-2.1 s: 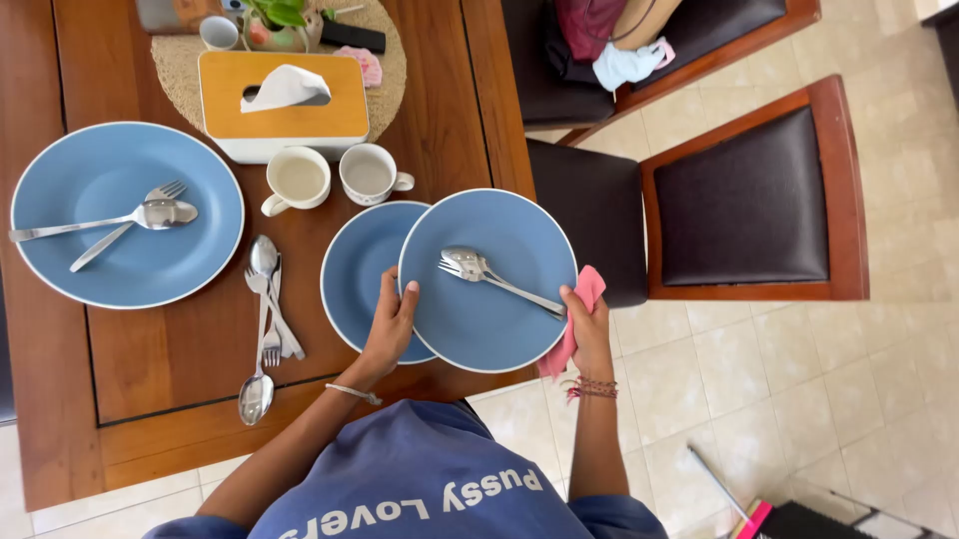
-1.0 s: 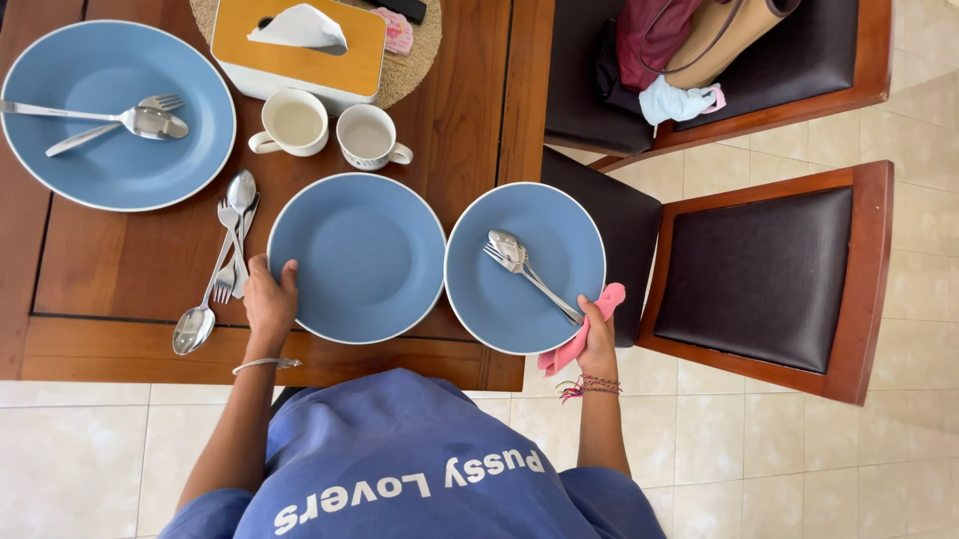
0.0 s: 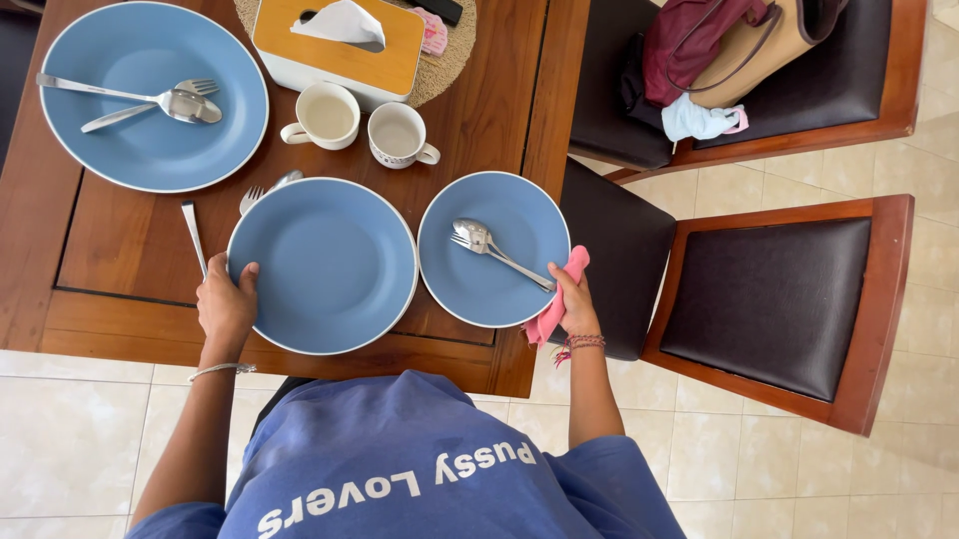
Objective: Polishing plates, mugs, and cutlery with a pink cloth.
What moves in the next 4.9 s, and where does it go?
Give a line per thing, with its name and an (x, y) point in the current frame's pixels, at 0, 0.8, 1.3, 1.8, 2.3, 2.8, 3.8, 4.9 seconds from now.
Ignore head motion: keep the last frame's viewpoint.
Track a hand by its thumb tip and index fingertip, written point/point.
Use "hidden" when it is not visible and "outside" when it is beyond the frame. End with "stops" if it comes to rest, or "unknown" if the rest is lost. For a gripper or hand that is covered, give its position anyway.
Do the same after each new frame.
pink cloth: (556, 299) (553, 274) (515, 330) (410, 352) (404, 352) (407, 351) (410, 346) (366, 309)
blue plate with spoon and fork: (494, 249) (477, 237) stops
blue plate: (322, 265) (316, 267) (323, 282) (335, 268) (347, 265) (354, 261) (349, 258) (327, 261)
steel spoon: (196, 243) (196, 243) (196, 243) outside outside outside (5, 234) (27, 301)
steel fork: (253, 255) (253, 255) (253, 255) (253, 255) (221, 248) (180, 240) (168, 222) (75, 248)
left hand: (257, 266)/(225, 256) (251, 267)/(217, 258) (253, 285)/(226, 283) (207, 276)/(150, 249) (224, 257)/(222, 234) (249, 275)/(235, 249) (207, 275)/(183, 260) (261, 265)/(219, 243)
right hand: (551, 265)/(554, 253) (531, 248)/(543, 236) (491, 304)/(503, 287) (381, 323)/(404, 316) (378, 323)/(411, 316) (382, 320)/(413, 315) (386, 324)/(425, 319) (401, 309)/(397, 282)

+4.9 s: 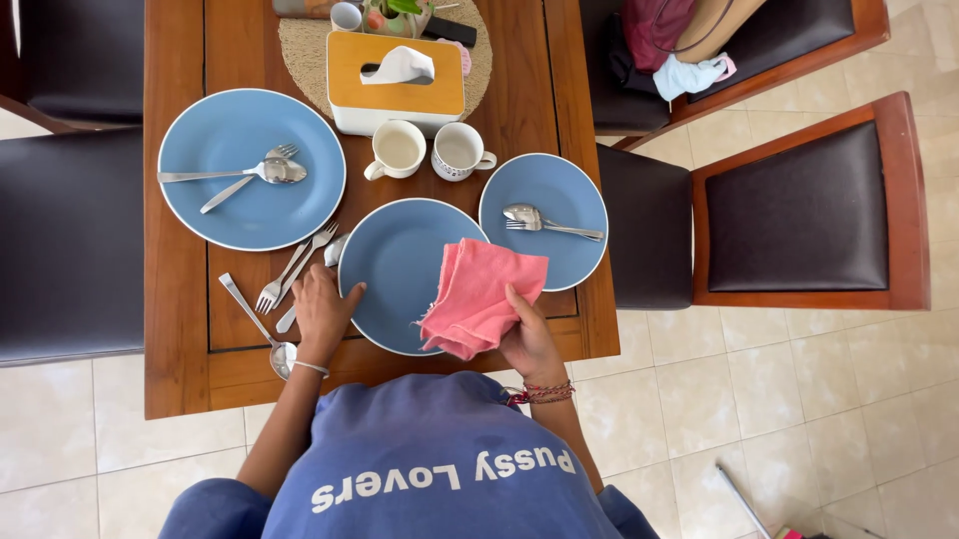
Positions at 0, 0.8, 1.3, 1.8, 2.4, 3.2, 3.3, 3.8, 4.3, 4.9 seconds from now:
pink cloth: (479, 296) (487, 306) (508, 297) (366, 258) (449, 197) (404, 258) (429, 293) (410, 179) (495, 158) (514, 215)
blue plate: (412, 275) (403, 275) (383, 289) (402, 246) (422, 263) (427, 237) (401, 218) (439, 247) (442, 264) (424, 215)
left hand: (362, 290)/(324, 278) (360, 277)/(331, 271) (315, 282)/(337, 292) (278, 266)/(323, 247) (318, 256)/(356, 265) (316, 248)/(356, 238) (287, 237)/(331, 229) (363, 255)/(375, 234) (392, 266)/(399, 242) (327, 248)/(345, 272)
right hand: (513, 287)/(496, 269) (521, 298)/(504, 286) (552, 287)/(525, 272) (357, 313)/(345, 246) (413, 233)/(434, 175) (370, 319)/(364, 258) (400, 342)/(390, 293) (394, 219)/(394, 159) (530, 151)/(517, 138) (534, 195)/(526, 186)

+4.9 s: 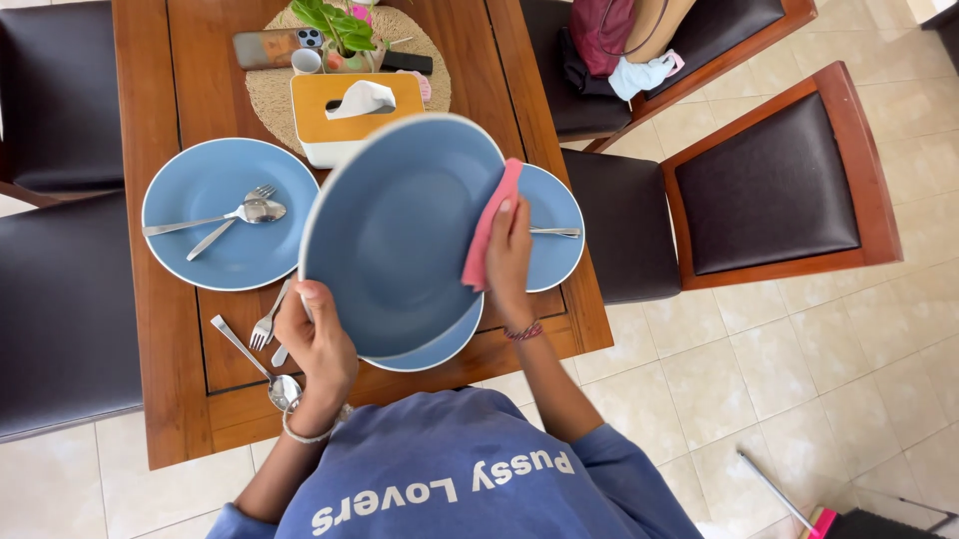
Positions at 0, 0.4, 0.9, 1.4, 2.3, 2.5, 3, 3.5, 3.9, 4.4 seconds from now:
pink cloth: (491, 225) (504, 287) (466, 195) (441, 285) (544, 291) (542, 275) (386, 239) (407, 281) (405, 225) (494, 155)
blue plate: (403, 237) (341, 204) (425, 241) (392, 230) (431, 258) (419, 263) (447, 243) (410, 220) (440, 254) (388, 237)
left hand: (314, 281)/(336, 302) (227, 285)/(272, 287) (314, 283)/(349, 279) (267, 260)/(311, 238) (281, 263)/(343, 251) (291, 275)/(349, 265) (360, 294)/(377, 298) (305, 260)/(346, 305) (352, 300)/(360, 319) (285, 308)/(333, 286)
right hand: (506, 203)/(499, 195) (533, 277)/(528, 253) (421, 251)/(418, 199) (439, 310)/(407, 287) (528, 268)/(520, 247) (542, 267)/(526, 262) (346, 324)/(339, 255) (382, 352)/(378, 296) (372, 291)/(374, 221) (490, 202)/(496, 136)

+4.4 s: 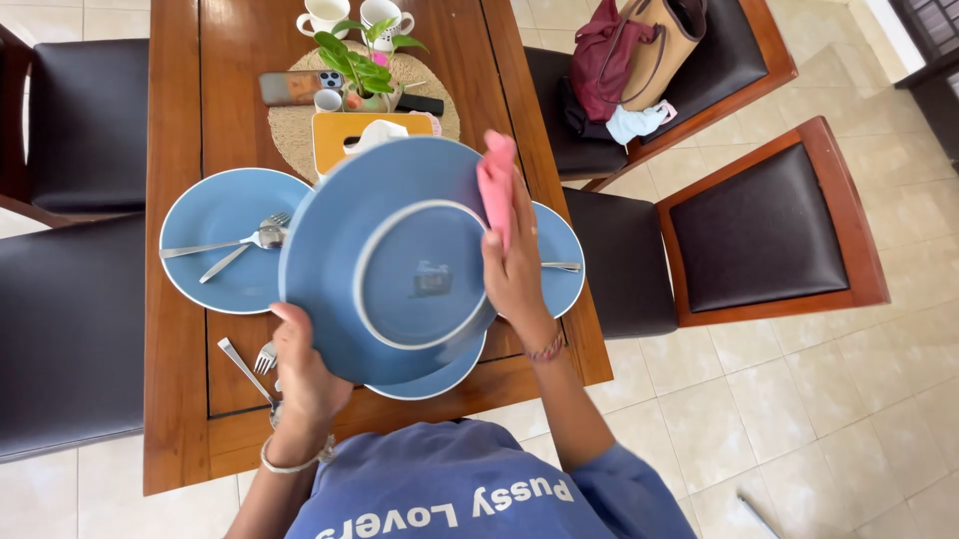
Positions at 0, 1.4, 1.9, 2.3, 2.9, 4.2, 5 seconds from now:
pink cloth: (496, 186) (400, 276) (480, 269) (491, 353) (432, 155) (575, 117) outside
blue plate: (390, 260) (436, 277) (411, 265) (427, 273) (446, 304) (492, 189) (483, 28)
left hand: (285, 326)/(333, 306) (329, 302)/(351, 277) (306, 273)/(354, 249) (319, 286)/(354, 276) (349, 311)/(355, 352) (416, 180)/(445, 191) unknown
right hand: (491, 229)/(498, 169) (353, 364)/(342, 305) (463, 323)/(460, 294) (519, 304)/(508, 291) (418, 235)/(427, 177) (553, 230)/(551, 236) (519, 47)/(523, 59)

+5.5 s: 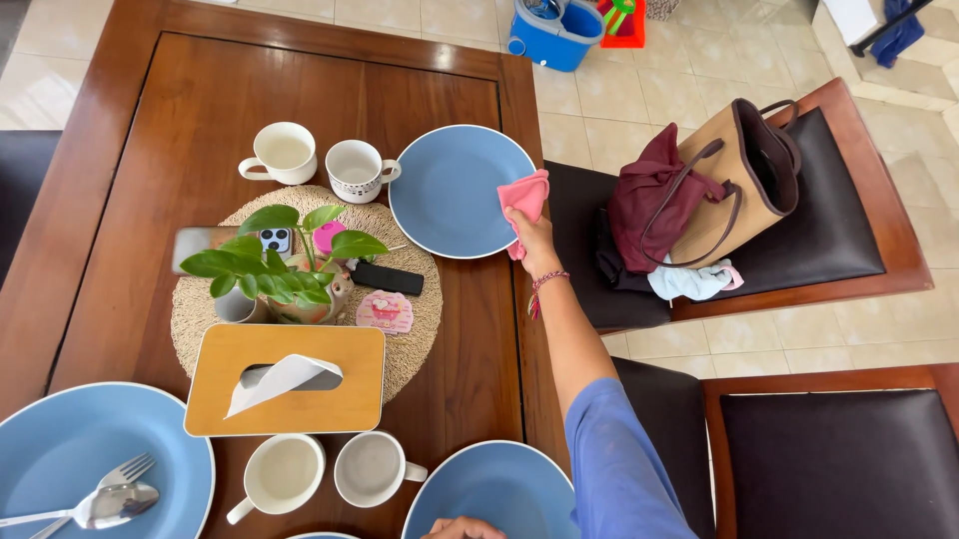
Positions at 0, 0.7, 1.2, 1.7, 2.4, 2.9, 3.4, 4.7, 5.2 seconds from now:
pink cloth: (524, 202) (538, 198) (556, 317) outside outside outside outside outside hidden
blue plate: (463, 192) (466, 189) (446, 219) stops
right hand: (508, 207)/(514, 217) (519, 206)/(525, 214) (572, 266)/(574, 252) outside outside outside outside outside outside

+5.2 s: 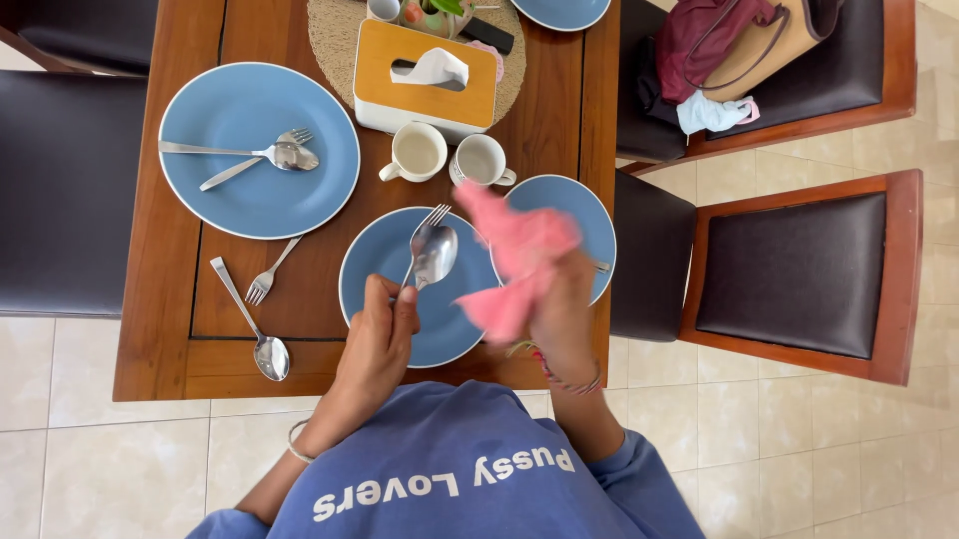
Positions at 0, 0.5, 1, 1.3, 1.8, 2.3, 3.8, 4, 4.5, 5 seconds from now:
pink cloth: (518, 258) (519, 197) (486, 262) (565, 270) (473, 258) (612, 277) (503, 242) (506, 247) (525, 248) (526, 245)
steel spoon and fork pair: (426, 264) (448, 273) (471, 295) (463, 294) (465, 258) (448, 241) (479, 258) (490, 261) (471, 272) (415, 249)
left hand: (411, 291)/(398, 302) (425, 302)/(416, 324) (440, 310)/(432, 338) (431, 310)/(423, 337) (434, 305)/(420, 301) (434, 276)/(430, 286) (465, 297)/(461, 296) (470, 304)/(461, 300) (465, 303)/(454, 304) (413, 270)/(435, 270)
right hand: (549, 258)/(510, 231) (513, 211)/(521, 192) (517, 226)/(487, 233) (609, 227)/(551, 225) (439, 291)/(445, 250) (614, 316)/(642, 268) (509, 262)/(478, 248) (498, 257)/(481, 260) (497, 264)/(512, 226) (511, 240)/(515, 218)

